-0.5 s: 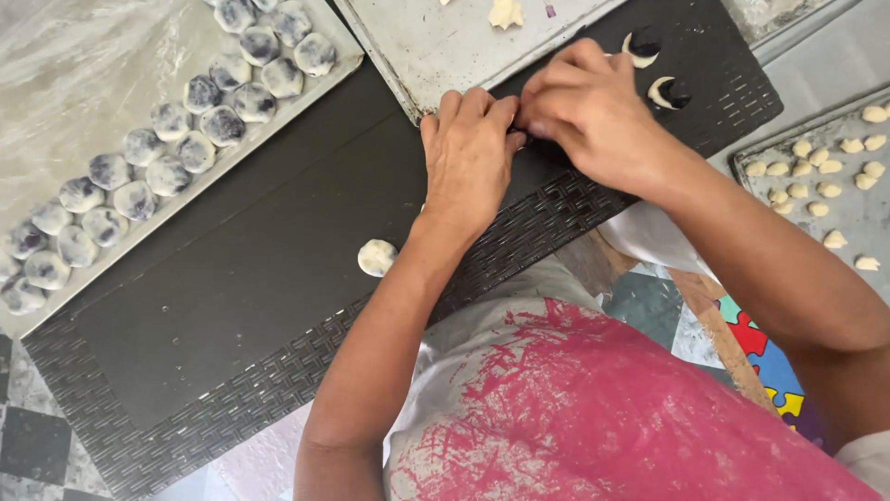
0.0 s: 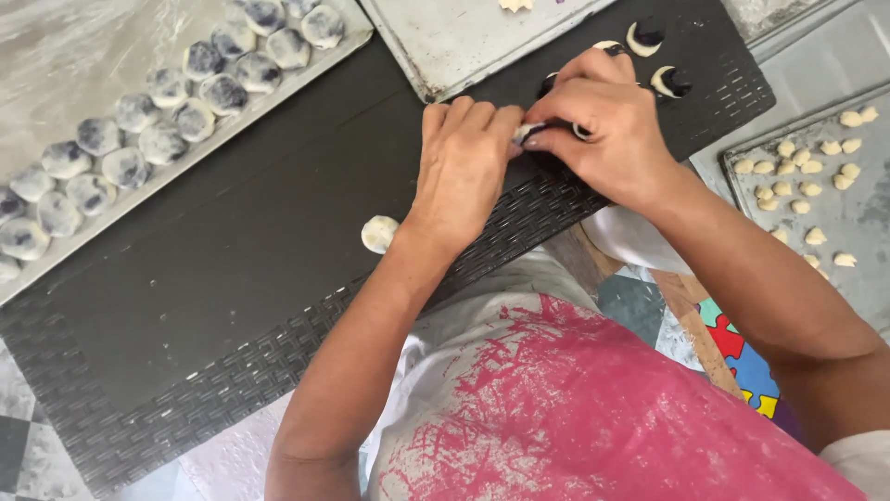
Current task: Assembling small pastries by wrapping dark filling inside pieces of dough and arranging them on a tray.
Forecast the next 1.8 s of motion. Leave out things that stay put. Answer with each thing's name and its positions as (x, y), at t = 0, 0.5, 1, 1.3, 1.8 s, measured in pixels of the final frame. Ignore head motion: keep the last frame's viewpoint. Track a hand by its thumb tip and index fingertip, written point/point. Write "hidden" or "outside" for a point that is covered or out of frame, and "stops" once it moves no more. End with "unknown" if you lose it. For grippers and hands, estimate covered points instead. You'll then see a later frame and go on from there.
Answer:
dough piece with dark filling: (527, 134) (529, 152) (534, 160) stops
left hand: (516, 134)/(514, 129) (523, 125)/(533, 111) (525, 150)/(543, 118) (503, 167)/(524, 115) (497, 158)/(511, 175)
right hand: (525, 130)/(532, 124) (523, 151)/(525, 135) (529, 166)/(545, 142) (519, 144)/(531, 157) (525, 161)/(526, 151)

